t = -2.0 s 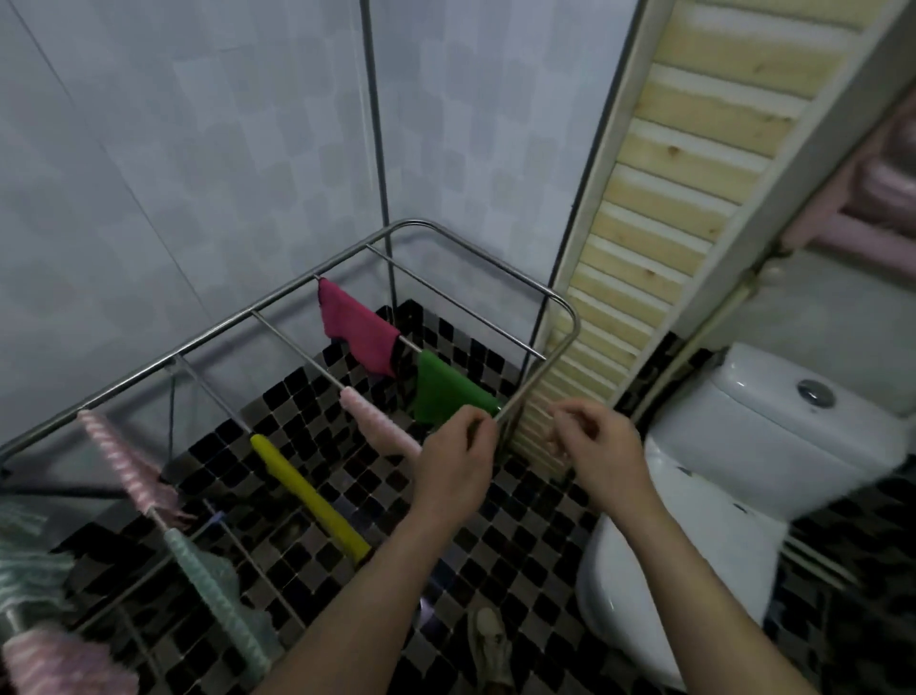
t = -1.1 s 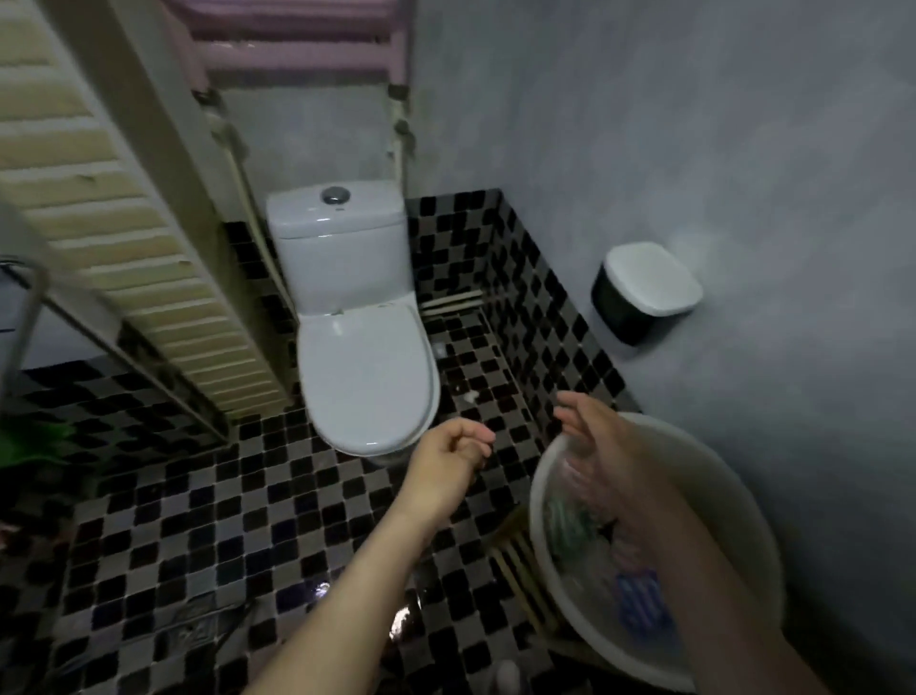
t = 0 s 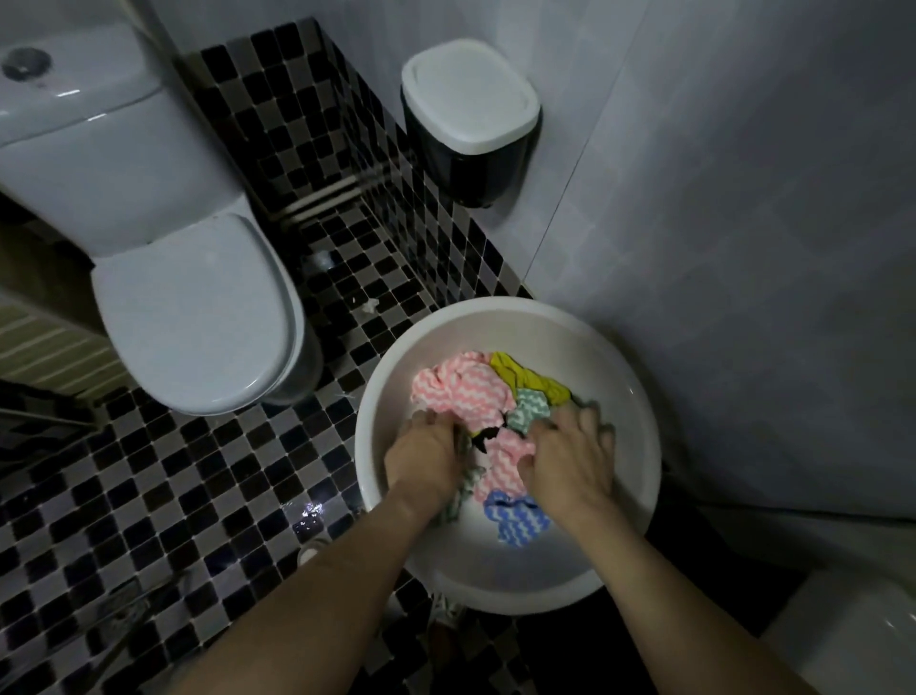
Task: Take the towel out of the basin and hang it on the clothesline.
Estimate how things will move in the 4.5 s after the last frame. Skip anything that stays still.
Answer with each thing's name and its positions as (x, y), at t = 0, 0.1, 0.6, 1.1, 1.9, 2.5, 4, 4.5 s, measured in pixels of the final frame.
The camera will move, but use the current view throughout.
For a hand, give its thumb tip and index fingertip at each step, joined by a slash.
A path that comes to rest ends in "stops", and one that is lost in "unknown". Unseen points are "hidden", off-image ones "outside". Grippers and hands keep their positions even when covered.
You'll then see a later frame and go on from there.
pink zigzag towel: (505, 461) (492, 461) (528, 424) (483, 447) outside hidden hidden hidden
green zigzag towel: (461, 441) (461, 442) (459, 408) (418, 447) outside outside hidden hidden
left hand: (455, 439)/(449, 421) (457, 439)/(448, 424) (425, 390)/(431, 389) (418, 387)/(434, 346) outside unknown
right hand: (523, 460)/(533, 435) (514, 465)/(515, 445) (554, 417)/(564, 417) (485, 367)/(492, 323) outside outside unknown

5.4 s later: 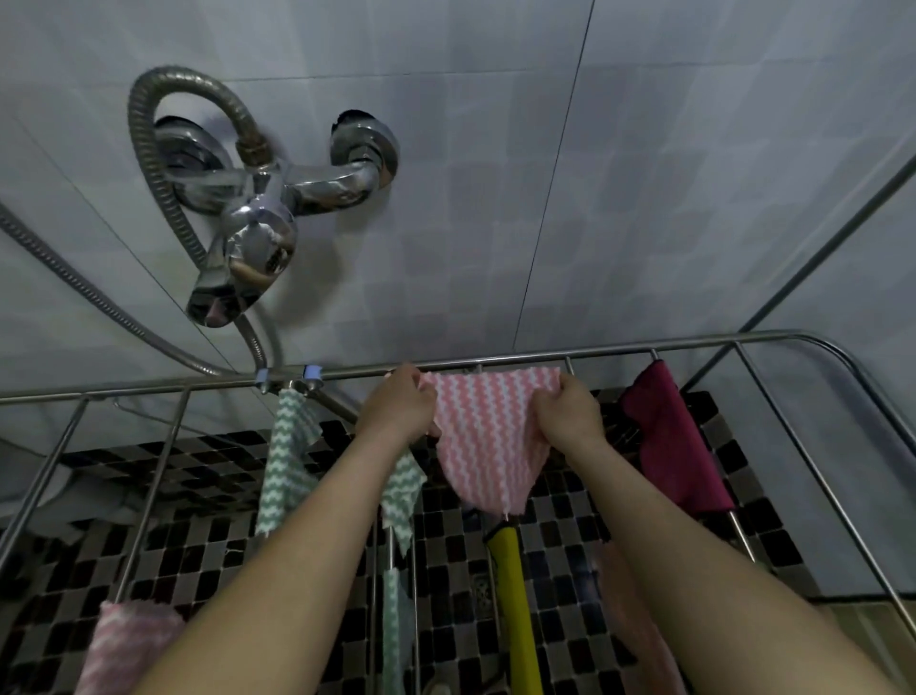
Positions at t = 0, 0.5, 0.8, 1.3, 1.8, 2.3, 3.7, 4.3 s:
pink zigzag towel: (491, 434) (489, 429) (486, 432) (483, 413) stops
green zigzag towel: (402, 494) (414, 497) (421, 498) (435, 501) (464, 468) (553, 497) (680, 444) (574, 435)
left hand: (428, 384)/(422, 386) (511, 470)/(498, 493) (505, 462)/(496, 491) (452, 424)/(471, 425) (442, 448)/(438, 372) (553, 527)/(565, 483) (633, 487)/(664, 406) (553, 442)/(534, 372)
right hand: (541, 391)/(538, 387) (481, 394)/(495, 426) (480, 381)/(491, 416) (502, 372)/(502, 404) (477, 475)/(459, 487) (574, 448)/(526, 499) (803, 391)/(782, 405) (626, 367)/(620, 380)

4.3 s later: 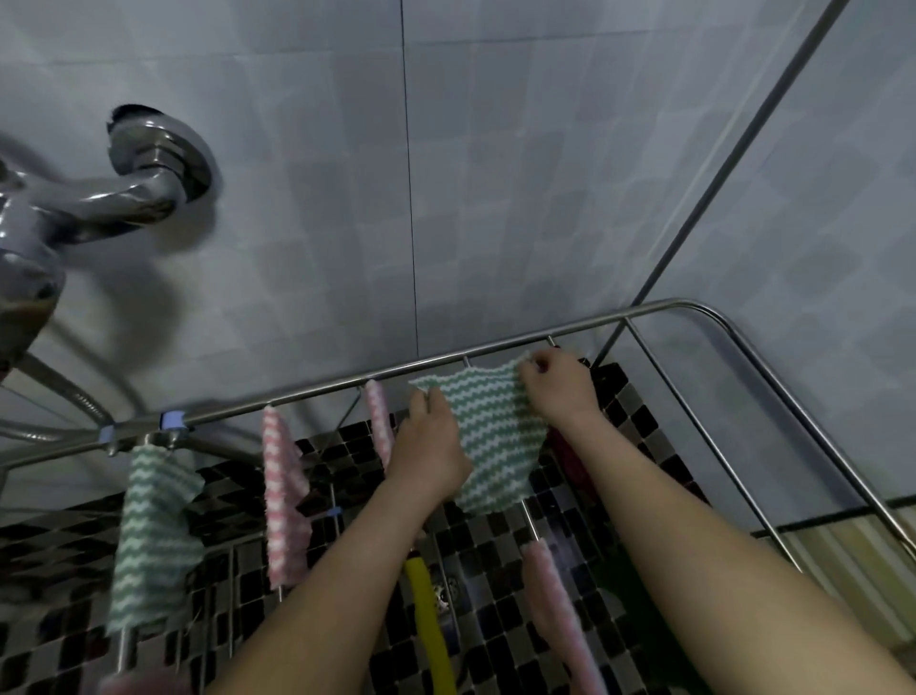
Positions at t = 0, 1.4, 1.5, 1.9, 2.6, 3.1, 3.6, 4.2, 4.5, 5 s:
left hand: (460, 450)/(433, 379) (418, 491)/(385, 423) (434, 502)/(415, 447) (625, 691)/(566, 564) outside/(591, 655) outside unknown
right hand: (523, 360)/(520, 373) (498, 442)/(502, 433) (512, 454)/(512, 448) (580, 632)/(582, 646) outside/(624, 642) outside unknown

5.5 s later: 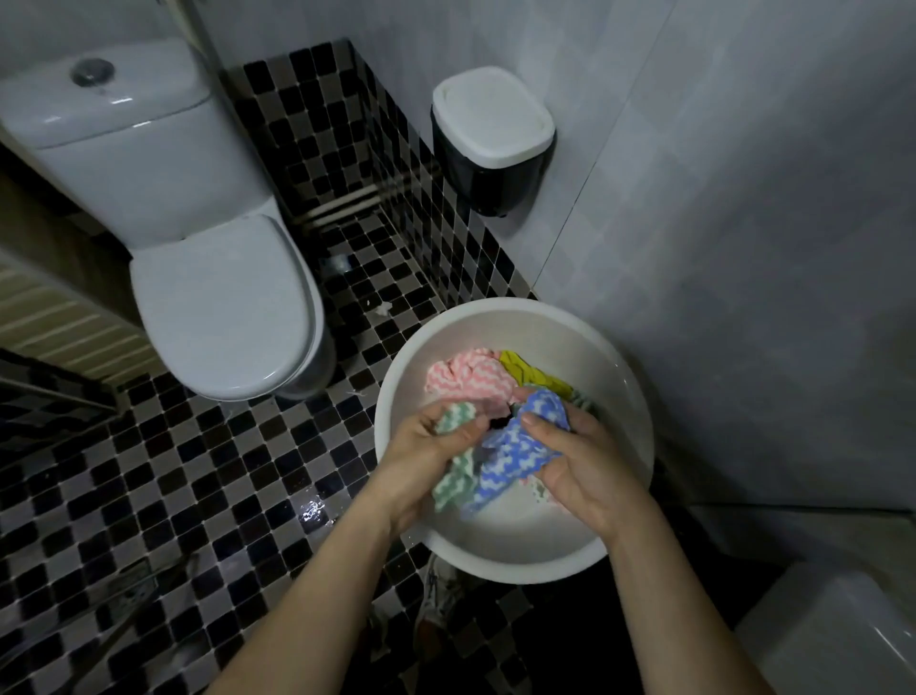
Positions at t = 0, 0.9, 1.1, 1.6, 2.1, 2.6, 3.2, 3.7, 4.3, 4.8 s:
green zigzag towel: (457, 459) (314, 521) (235, 529) outside outside outside outside outside outside outside
blue zigzag towel: (515, 447) (451, 404) (348, 431) outside outside outside outside outside outside outside
left hand: (486, 425)/(493, 417) (359, 390)/(390, 424) (265, 412)/(299, 432) outside outside outside outside outside outside outside
right hand: (522, 418)/(508, 400) (470, 331)/(439, 345) (389, 319)/(379, 341) outside outside outside outside outside outside outside

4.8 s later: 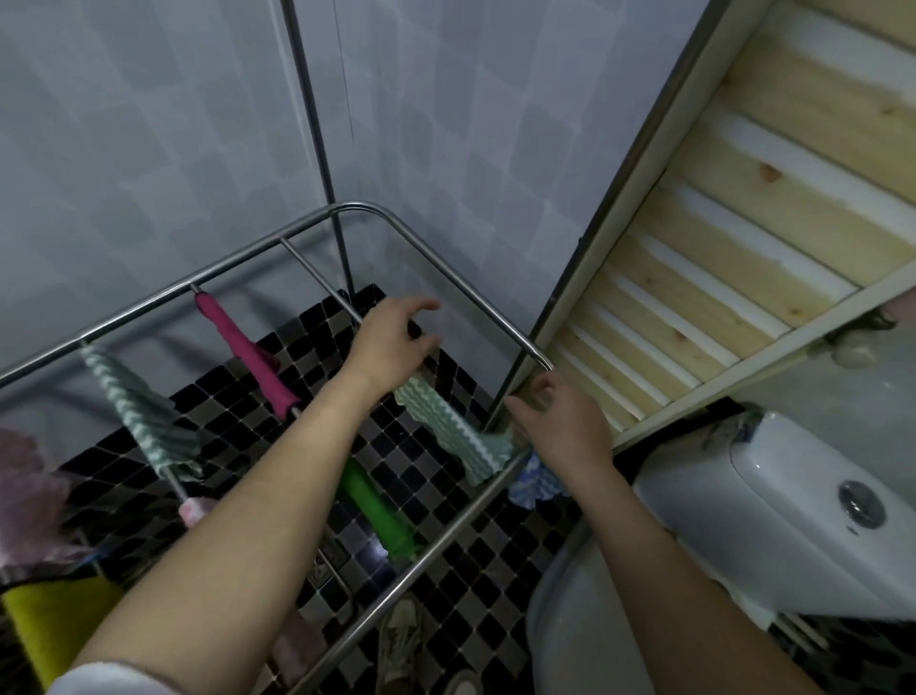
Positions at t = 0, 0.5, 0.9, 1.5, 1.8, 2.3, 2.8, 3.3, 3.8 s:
green zigzag towel: (455, 427) (442, 419) (442, 411) (462, 438) stops
blue zigzag towel: (535, 484) (512, 525) (515, 519) (587, 539) (623, 613) (568, 540) (334, 349) (355, 253) (327, 274)
left hand: (436, 335)/(434, 308) (405, 359)/(388, 356) (396, 351)/(386, 354) (565, 475)/(563, 447) (581, 506)/(550, 502) (440, 407)/(454, 391) (323, 341)/(371, 348) (328, 306)/(306, 266) (307, 329)/(262, 274)
right hand: (508, 391)/(528, 393) (481, 451)/(484, 456) (487, 441)/(485, 454) (535, 433)/(528, 433) (589, 536)/(558, 445) (591, 379)/(553, 373) (406, 215)/(394, 254) (400, 214)/(384, 220) (356, 224)/(355, 225)

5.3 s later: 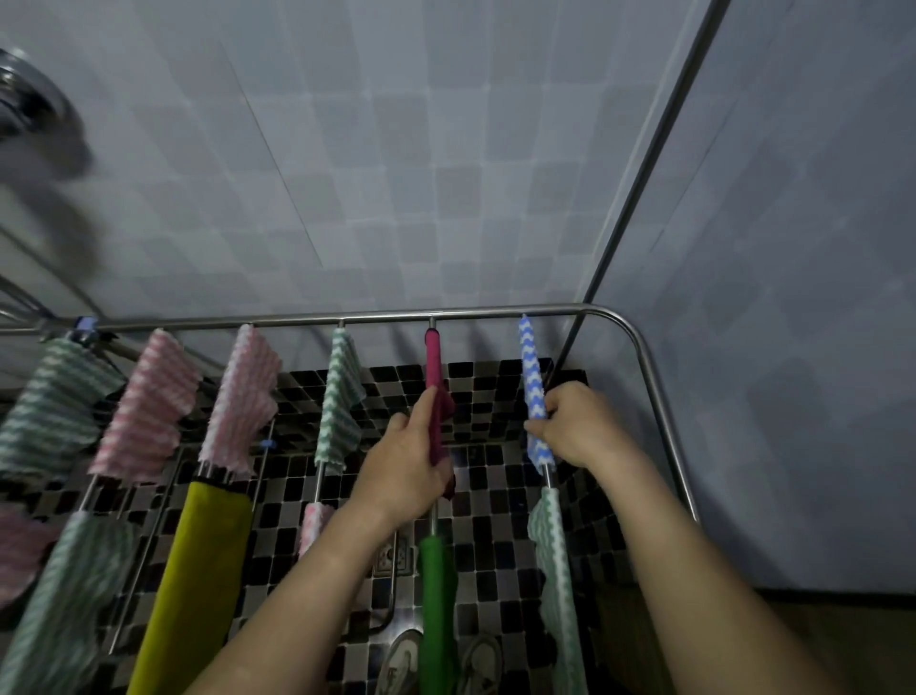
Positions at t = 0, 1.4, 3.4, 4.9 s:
blue zigzag towel: (534, 394) (489, 443) hidden hidden
left hand: (454, 454)/(437, 377) (433, 590)/(434, 566) unknown
right hand: (525, 420)/(539, 423) (545, 656)/(566, 619) unknown

